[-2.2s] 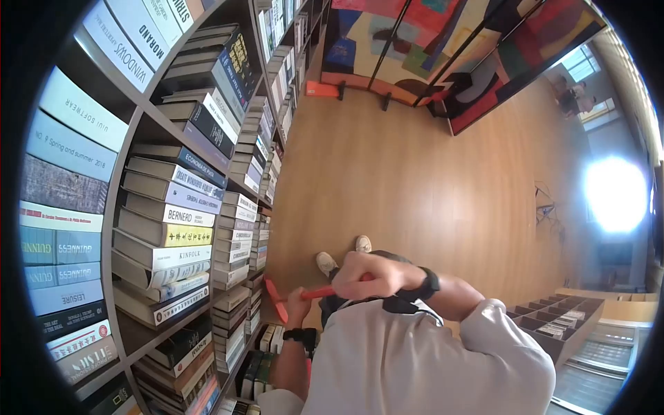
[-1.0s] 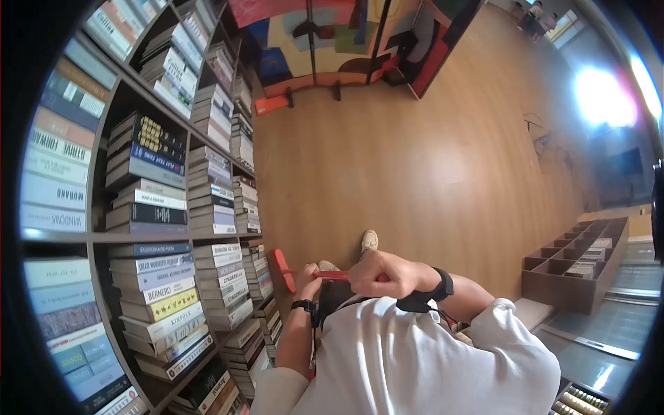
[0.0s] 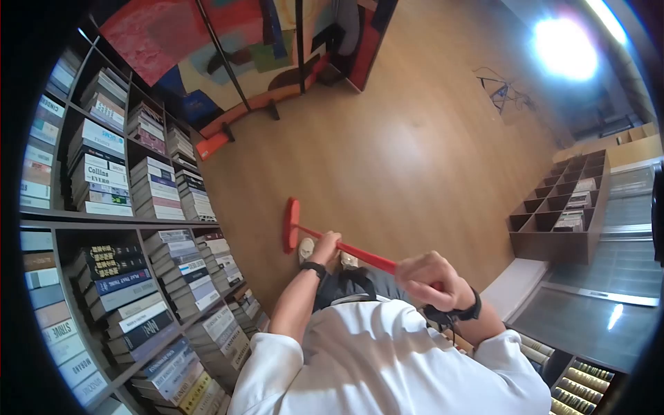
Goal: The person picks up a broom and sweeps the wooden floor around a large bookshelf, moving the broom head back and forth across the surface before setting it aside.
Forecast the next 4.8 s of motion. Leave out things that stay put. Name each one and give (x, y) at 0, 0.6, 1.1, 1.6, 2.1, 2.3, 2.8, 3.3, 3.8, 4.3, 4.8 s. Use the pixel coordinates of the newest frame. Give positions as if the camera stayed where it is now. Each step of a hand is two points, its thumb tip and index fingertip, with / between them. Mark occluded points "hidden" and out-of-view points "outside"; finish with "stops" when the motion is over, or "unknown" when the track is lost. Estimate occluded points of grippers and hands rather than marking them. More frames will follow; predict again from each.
red broom: (347, 248) (269, 248) (322, 237) (308, 229) (391, 197) (378, 187) (321, 164) (374, 129) (306, 123) (360, 118) (313, 128)
left hand: (344, 244)/(338, 243) (279, 250)/(272, 251) (334, 241)/(330, 240) (301, 236)/(299, 235) (366, 208)/(365, 207) (350, 202)/(348, 201) (308, 186)/(305, 184) (365, 159)/(366, 157) (299, 159)/(292, 157) (362, 156)/(357, 153) (303, 163)/(298, 159)
right hand: (410, 286)/(427, 292) (283, 247)/(310, 264) (339, 298)/(356, 316) (361, 224)/(380, 244) (489, 201)/(493, 223) (482, 181)/(486, 204) (368, 120)/(382, 144) (414, 88)/(417, 110) (352, 72)/(362, 94) (384, 66)/(394, 81) (367, 82)/(378, 108)

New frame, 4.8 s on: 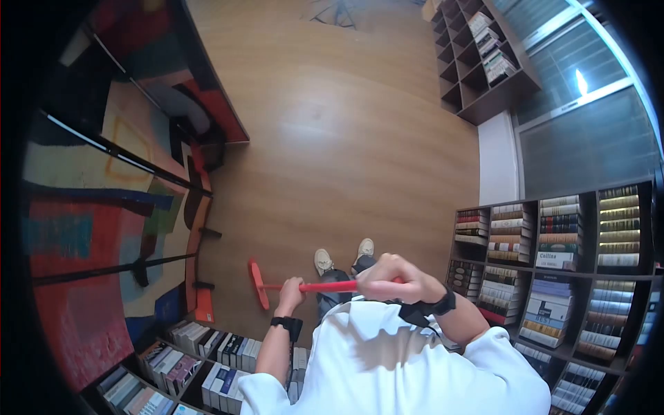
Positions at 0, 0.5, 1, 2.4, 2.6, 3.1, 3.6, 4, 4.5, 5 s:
red broom: (311, 287) (380, 249) (458, 237) (486, 244) (494, 256) (472, 289) (499, 239) (498, 277) (495, 245) (499, 243)
left hand: (310, 285)/(303, 286) (367, 245)/(359, 244) (428, 243)/(421, 242) (525, 252)/(523, 246) (534, 252)/(534, 243) (510, 281)/(510, 276) (532, 237)/(534, 231) (527, 277)/(530, 268) (523, 252)/(527, 245) (530, 243)/(532, 231)
right hand: (370, 287)/(396, 290) (462, 297)/(475, 303) (532, 256)/(534, 261) (472, 247)/(470, 247) (466, 260)/(466, 261) (444, 288)/(443, 289) (476, 232)/(475, 232) (476, 275)/(477, 277) (473, 242)/(474, 241) (475, 242)/(476, 244)

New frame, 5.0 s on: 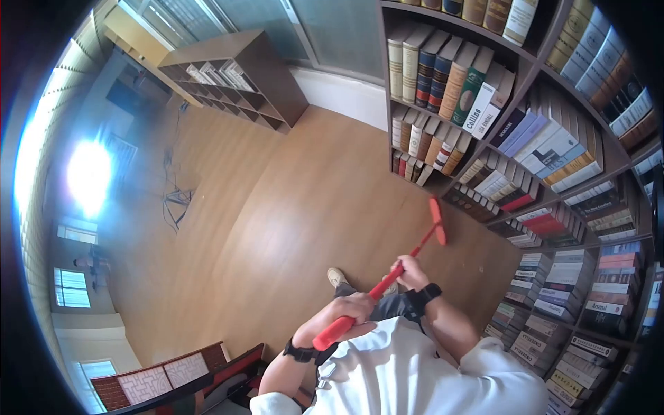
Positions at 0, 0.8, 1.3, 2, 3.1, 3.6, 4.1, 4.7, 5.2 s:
red broom: (390, 279) (279, 254) (307, 247) (289, 185) (244, 160) (284, 128) (246, 121) (274, 111) (245, 113)
left hand: (374, 323)/(352, 323) (245, 290)/(230, 288) (259, 267)/(246, 263) (252, 209)/(237, 204) (205, 170)/(197, 169) (249, 122)/(242, 123) (223, 108)/(213, 109) (249, 97)/(240, 97) (218, 106)/(209, 106)
right hand: (397, 257)/(400, 257) (304, 241)/(302, 243) (338, 237)/(335, 237) (307, 187)/(307, 187) (271, 162)/(273, 161) (308, 137)/(309, 138) (261, 136)/(262, 138) (292, 125)/(293, 126) (260, 127)/(258, 129)

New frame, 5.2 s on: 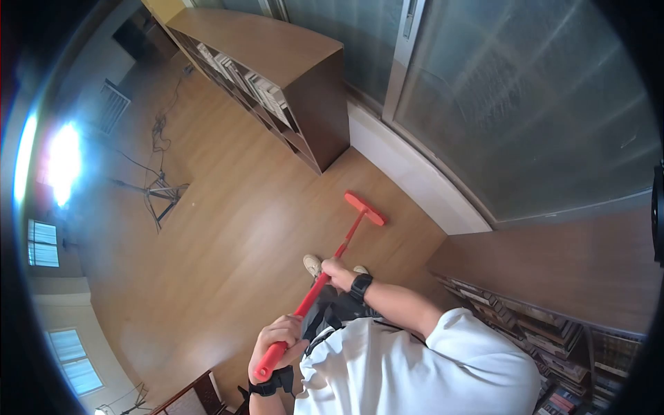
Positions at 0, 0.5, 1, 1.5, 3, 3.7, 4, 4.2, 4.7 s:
red broom: (320, 284) (298, 219) (219, 245) (253, 204) (193, 302) (178, 284) (166, 295) (181, 318) (176, 289)
left hand: (307, 344)/(289, 347) (286, 239)/(274, 241) (198, 263)/(186, 267) (231, 215)/(220, 222) (218, 285)/(222, 294) (203, 265)/(202, 267) (193, 277)/(193, 279) (211, 302)/(213, 306) (208, 272)/(208, 273)
right hand: (322, 264)/(318, 265) (310, 207)/(306, 207) (236, 239)/(235, 242) (270, 202)/(269, 204) (156, 296)/(162, 287) (149, 296)/(149, 292) (125, 301)/(131, 294) (124, 302)/(138, 300) (124, 283)/(138, 286)

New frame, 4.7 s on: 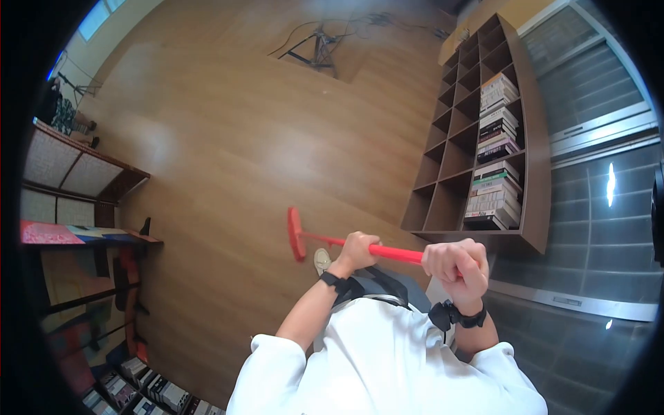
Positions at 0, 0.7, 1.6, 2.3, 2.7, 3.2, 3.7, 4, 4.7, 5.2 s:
red broom: (380, 251) (374, 221) (431, 164) (407, 117) (406, 101) (428, 87) (387, 69) (384, 66) (398, 50) (422, 53)
left hand: (379, 249)/(377, 249) (360, 233)/(358, 233) (409, 186)/(405, 185) (389, 152)/(379, 153) (394, 131)/(387, 134) (414, 105)/(410, 106) (377, 86)/(375, 88) (377, 86)/(374, 88) (391, 68)/(387, 68) (413, 70)/(411, 71)
right hand: (458, 253)/(456, 279) (430, 189)/(437, 211) (482, 138)/(480, 156) (448, 74)/(454, 92) (442, 67)/(447, 79) (475, 72)/(475, 83) (412, 53)/(415, 60) (403, 44)/(407, 50) (420, 36)/(422, 42) (440, 37)/(441, 43)

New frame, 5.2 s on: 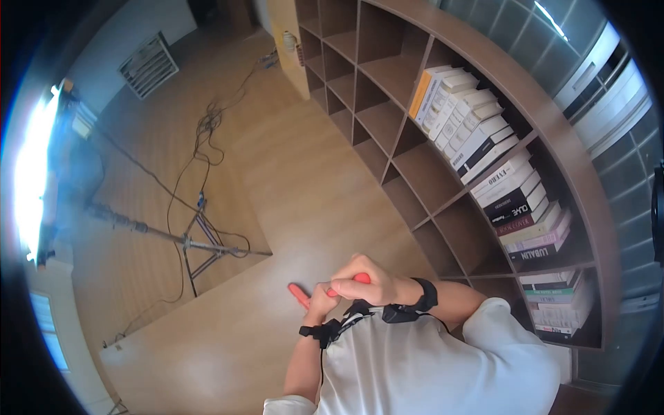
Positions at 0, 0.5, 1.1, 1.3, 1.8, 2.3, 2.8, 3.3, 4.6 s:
red broom: (331, 292) (377, 193) (332, 156) (345, 147) (393, 215) (446, 341) (416, 340) (389, 321) (362, 171)
left hand: (341, 285)/(339, 285) (377, 214)/(366, 215) (339, 182)/(339, 182) (351, 175)/(346, 173) (383, 238)/(381, 230) (418, 338)/(416, 329) (427, 331)/(418, 326) (401, 326)/(390, 313) (353, 127)/(337, 120)
right hand: (336, 284)/(355, 295) (410, 175)/(422, 186) (343, 112)/(348, 127) (348, 116)/(354, 129) (419, 204)/(409, 220) (413, 302)/(415, 316) (421, 338)/(414, 338) (384, 317)/(383, 317) (356, 201)/(357, 200)

